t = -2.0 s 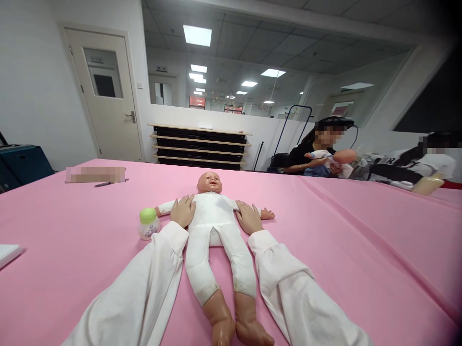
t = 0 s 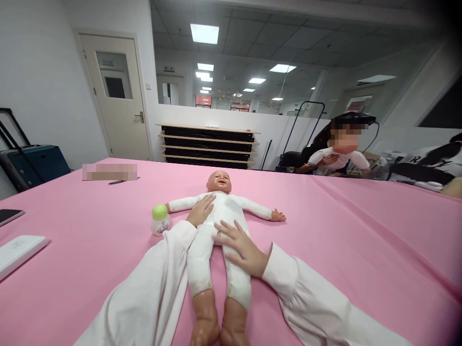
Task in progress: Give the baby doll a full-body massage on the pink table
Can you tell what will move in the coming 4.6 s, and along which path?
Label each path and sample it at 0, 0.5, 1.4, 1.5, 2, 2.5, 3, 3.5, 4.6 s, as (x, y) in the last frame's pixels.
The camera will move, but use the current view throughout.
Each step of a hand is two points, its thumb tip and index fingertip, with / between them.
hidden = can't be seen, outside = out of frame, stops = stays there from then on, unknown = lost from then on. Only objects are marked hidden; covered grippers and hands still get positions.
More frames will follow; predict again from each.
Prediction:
left hand: (212, 204)/(215, 197) (212, 204)/(214, 197) (220, 238)/(223, 219) (219, 254)/(223, 232) (202, 248)/(219, 261) (218, 275)/(229, 249) (202, 258)/(213, 250) (211, 268)/(222, 260) (212, 289)/(224, 285)
right hand: (224, 251)/(211, 240) (228, 219)/(222, 203) (230, 274)/(216, 275) (230, 274)/(216, 275) (232, 274)/(217, 276) (233, 275)/(220, 277) (244, 263)/(229, 250) (235, 286)/(222, 277) (235, 314)/(220, 304)

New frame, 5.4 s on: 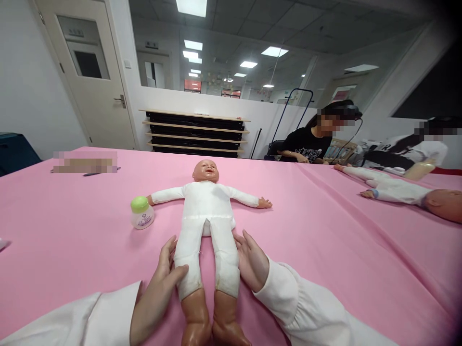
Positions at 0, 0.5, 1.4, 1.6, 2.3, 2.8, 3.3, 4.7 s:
left hand: (183, 259)/(176, 235) (186, 268)/(187, 234) (192, 267)/(194, 238) (199, 279)/(212, 257) (212, 191)/(215, 184) (186, 193)/(184, 187) (178, 193)/(173, 192) (177, 194)/(175, 188)
right hand: (241, 225)/(219, 225) (223, 236)/(192, 247) (233, 235)/(225, 223) (227, 248)/(233, 228) (210, 194)/(210, 183) (225, 195)/(227, 191) (239, 195)/(244, 192) (237, 194)/(231, 194)

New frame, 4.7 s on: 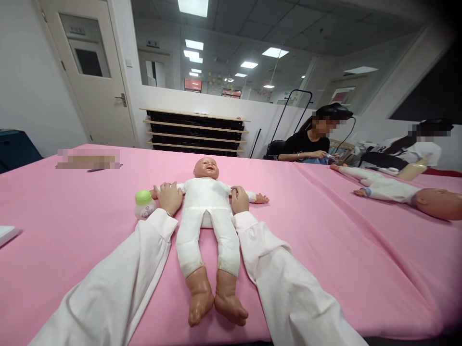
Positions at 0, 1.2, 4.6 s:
left hand: (178, 189)/(176, 183) (187, 188)/(188, 185) (193, 174)/(190, 167)
right hand: (236, 190)/(230, 190) (225, 193)/(228, 191) (231, 177)/(230, 170)

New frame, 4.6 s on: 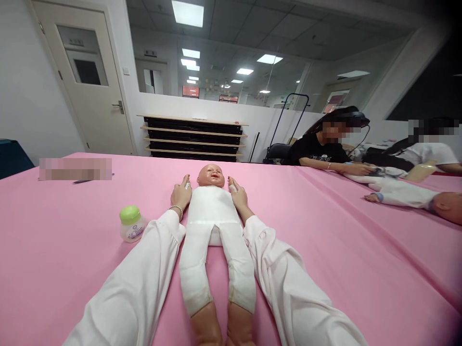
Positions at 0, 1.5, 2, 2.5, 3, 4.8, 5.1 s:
left hand: (189, 183)/(186, 176) (180, 199)/(160, 184) (186, 227)/(188, 221) (183, 208)/(182, 200) (188, 179)/(186, 176) (186, 218)/(189, 204) (185, 191)/(172, 179)
right hand: (232, 185)/(229, 177) (239, 208)/(253, 191) unknown

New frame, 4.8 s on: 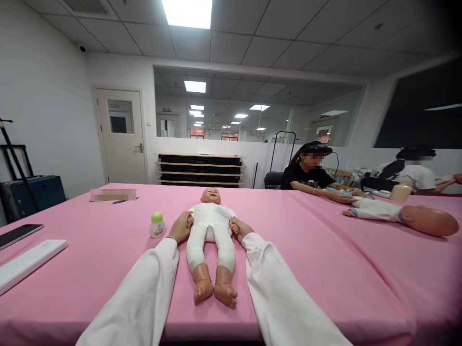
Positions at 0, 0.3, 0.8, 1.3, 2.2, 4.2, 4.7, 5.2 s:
left hand: (191, 223)/(193, 214) (191, 204)/(182, 197) (194, 197)/(191, 191) (195, 200)/(194, 196) (191, 219)/(195, 214) (197, 199)/(188, 192) (193, 216)/(193, 209) (191, 217)/(191, 204)
right hand: (232, 215)/(230, 219) (238, 205)/(248, 199) (230, 199)/(231, 195) (226, 203)/(228, 199) unknown

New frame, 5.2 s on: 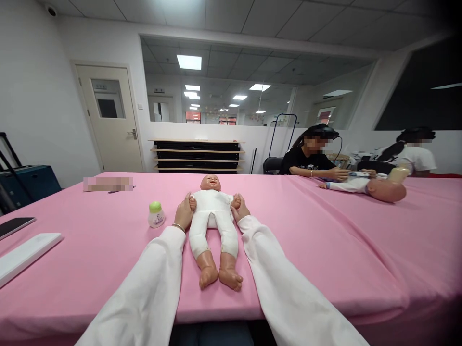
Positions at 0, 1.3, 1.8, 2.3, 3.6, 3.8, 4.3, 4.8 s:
left hand: (192, 205)/(191, 193) (195, 190)/(189, 182) (193, 207)/(189, 196) (190, 210)/(191, 197) (195, 192)/(185, 181) (194, 197)/(186, 184) (191, 210)/(192, 206) (194, 203)/(185, 191)
right hand: (231, 206)/(237, 194) (230, 191)/(236, 183) (228, 204)/(232, 197) (231, 202)/(232, 195) (229, 191)/(239, 183) (230, 198)/(240, 187) (227, 213)/(228, 204) (230, 204)/(238, 191)

